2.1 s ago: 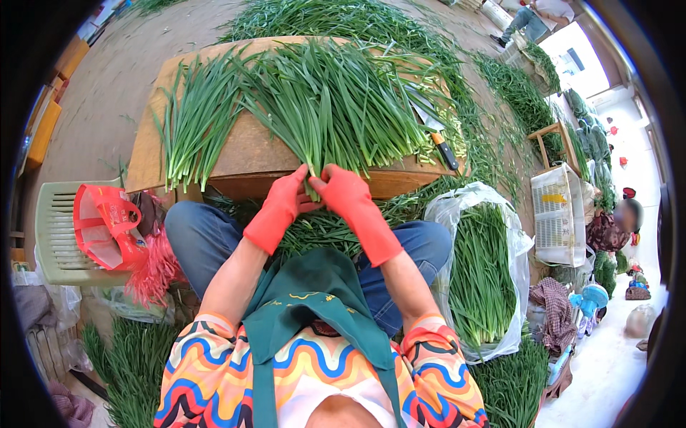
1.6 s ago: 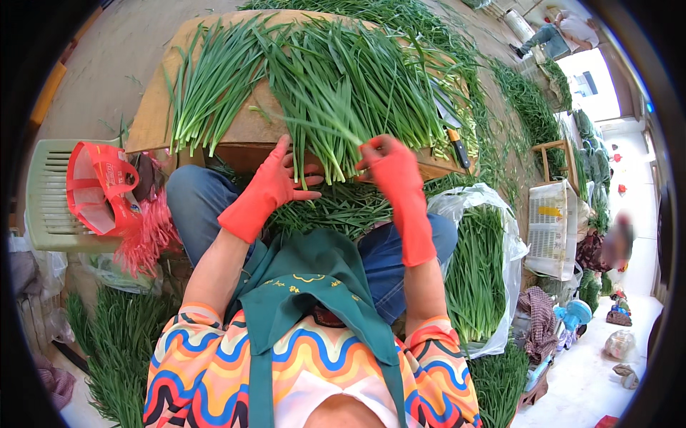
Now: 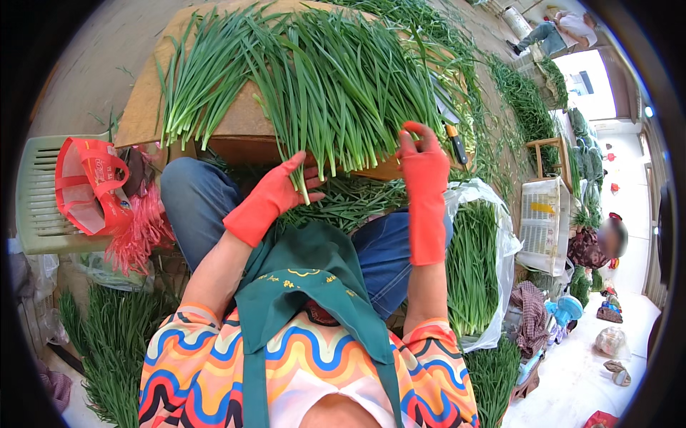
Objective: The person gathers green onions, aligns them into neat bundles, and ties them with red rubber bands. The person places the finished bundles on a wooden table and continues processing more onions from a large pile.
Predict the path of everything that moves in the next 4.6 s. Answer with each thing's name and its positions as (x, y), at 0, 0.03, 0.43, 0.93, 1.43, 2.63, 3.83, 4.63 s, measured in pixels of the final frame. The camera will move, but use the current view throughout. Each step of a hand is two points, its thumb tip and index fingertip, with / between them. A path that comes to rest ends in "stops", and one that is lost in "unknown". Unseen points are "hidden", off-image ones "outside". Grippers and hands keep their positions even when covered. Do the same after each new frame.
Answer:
bunch of green onions: (287, 118) (287, 117) (275, 114) (276, 119) (256, 107) (232, 100) (280, 115) (280, 119)
left hand: (308, 155)/(318, 161) (307, 153)/(318, 160) (296, 162)/(305, 164) (301, 169)/(302, 168) (298, 153)/(306, 152) (261, 153)/(270, 151) (299, 166)/(301, 161) (305, 174)/(311, 170)
right hand: (389, 137)/(393, 141) (382, 140)/(387, 143) (356, 160)/(349, 175) (323, 166)/(319, 174) (350, 161)/(368, 159) (284, 156)/(281, 168) (296, 196)/(294, 208) (310, 191)/(309, 198)

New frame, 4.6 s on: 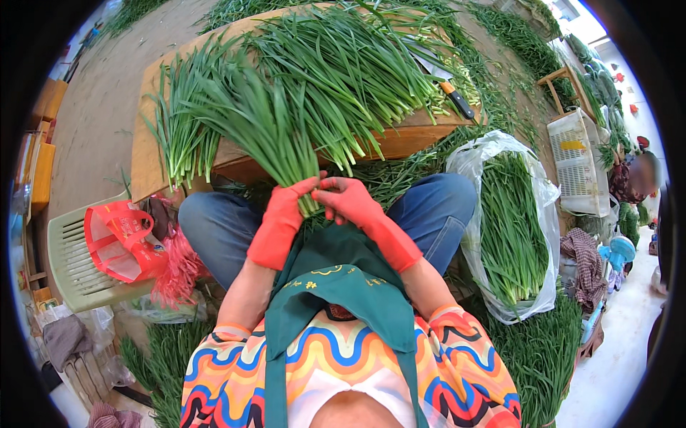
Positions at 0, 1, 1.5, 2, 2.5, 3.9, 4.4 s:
bunch of green onions: (268, 134) (250, 115) (261, 123) (262, 124) (254, 124) (251, 115) (269, 124)
left hand: (310, 177)/(317, 171) (300, 163)/(300, 157) (292, 170)/(299, 168) (295, 173)/(305, 172) (293, 172)/(296, 167) (290, 161)/(296, 154) (307, 167)/(313, 165)
right hand: (317, 192)/(319, 199) (352, 158)/(352, 168) (335, 166)/(332, 176) (304, 174)/(304, 179) (344, 201)/(349, 192) (343, 127)/(342, 141) (323, 173)/(326, 177)

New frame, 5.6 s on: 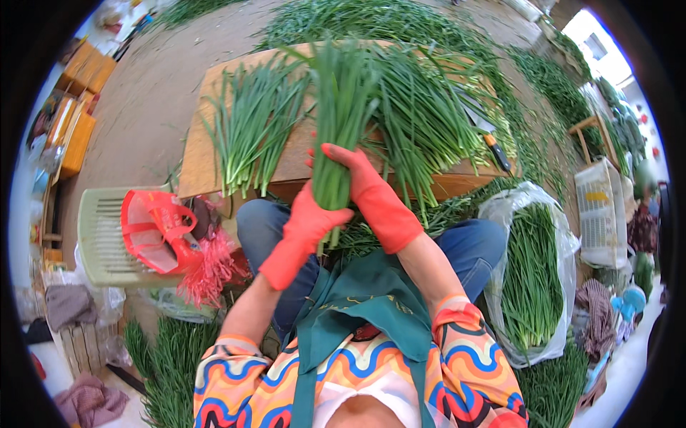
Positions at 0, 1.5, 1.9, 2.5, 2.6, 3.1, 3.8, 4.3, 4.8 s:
few loose green onion leaves: hidden (335, 156) (352, 185) (380, 250) (380, 250) (380, 250) hidden hidden hidden
left hand: (353, 211)/(336, 183) (352, 197)/(342, 193) (362, 195)/(368, 197) (334, 211)/(333, 198) (359, 186)/(360, 179) (375, 195)/(381, 198) (374, 195)/(384, 191) (362, 199)/(357, 207) (364, 211)/(367, 215)
right hand: (328, 146)/(318, 137) (426, 178)/(436, 180) (417, 182)/(418, 181) (411, 176)/(411, 179) (408, 164)/(414, 168) (390, 205)/(386, 210) (380, 227)/(377, 232) (408, 170)/(412, 173) (409, 213)/(408, 206)

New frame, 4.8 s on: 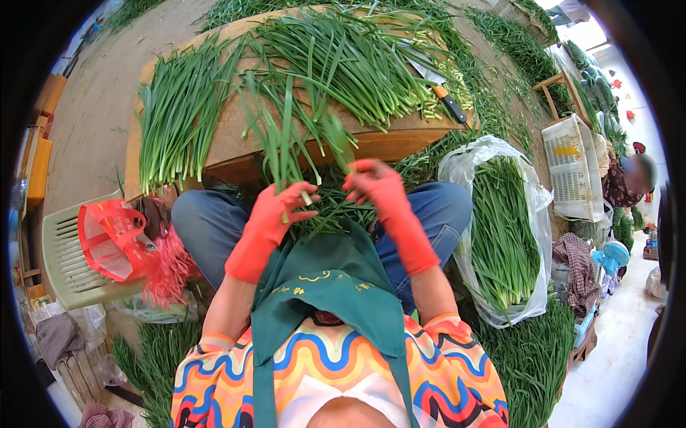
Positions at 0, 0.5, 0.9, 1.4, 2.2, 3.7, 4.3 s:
bunch of green onions: (281, 144) (216, 101) (266, 106) (264, 126) (230, 118) (289, 65) (272, 130)
left hand: (302, 182)/(307, 185) (253, 129)/(269, 119) (304, 133)/(315, 137) (292, 150)/(295, 148) (284, 150)/(291, 146) (323, 112)/(323, 110) (307, 173)/(316, 177)
right hand: (352, 176)/(352, 170) (295, 182)/(292, 159) (349, 132)/(349, 143) (366, 112)/(370, 123) (334, 151)/(333, 161) (349, 128)/(350, 139) (337, 175)/(336, 180)

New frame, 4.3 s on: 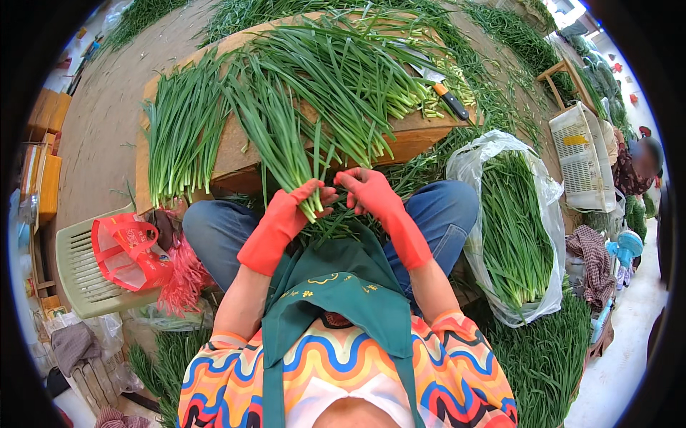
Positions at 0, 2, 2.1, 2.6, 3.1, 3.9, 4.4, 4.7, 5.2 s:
bunch of green onions: (277, 139) (251, 128) (250, 119) (239, 136) (278, 156) (221, 124) (245, 142) (238, 149) (263, 154)
left hand: (313, 180)/(323, 183) (273, 167)/(286, 167) (283, 168)/(293, 169) (266, 174)/(269, 172) (316, 203)/(315, 196) (270, 159)/(271, 165) (287, 184)/(290, 180) (297, 192)/(300, 182) (297, 194)/(303, 187)
right hand: (342, 181)/(342, 186) (361, 206)/(366, 208) (375, 170)/(373, 179) (372, 180)/(371, 188) (328, 218)/(331, 222) (385, 161)/(395, 159) (383, 165)/(380, 180) (361, 174)/(356, 190) (345, 172)/(353, 179)

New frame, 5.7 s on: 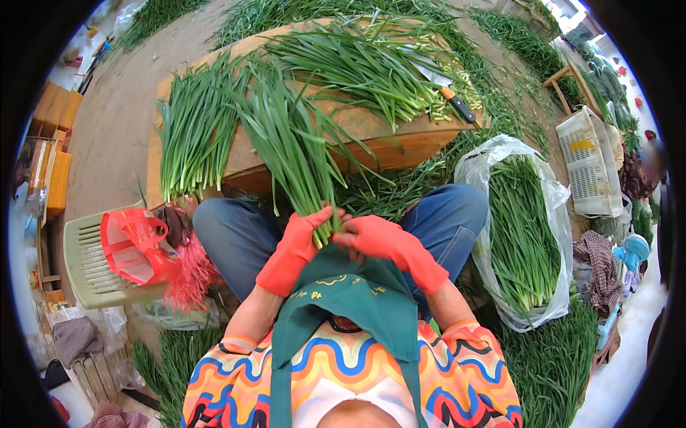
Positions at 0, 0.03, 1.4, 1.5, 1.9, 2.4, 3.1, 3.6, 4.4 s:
bunch of green onions: (289, 155) (286, 153) (282, 126) (273, 115) (279, 124) (289, 123) (299, 115) (273, 122) (286, 132)
left hand: (326, 208)/(330, 204) (323, 209)/(326, 204) (317, 183)/(323, 183) (290, 157)/(303, 148) (318, 158)/(321, 160) (330, 170)/(331, 164) (334, 154)/(337, 151) (307, 163)/(314, 158) (318, 174)/(324, 174)
right hand: (340, 240)/(345, 244) (344, 226)/(348, 229) (301, 171)/(297, 145) (338, 113)/(338, 111) (325, 177)/(330, 171) (338, 185)/(341, 189) (345, 176)/(348, 181) (387, 135)/(391, 144) (366, 151)/(369, 157)

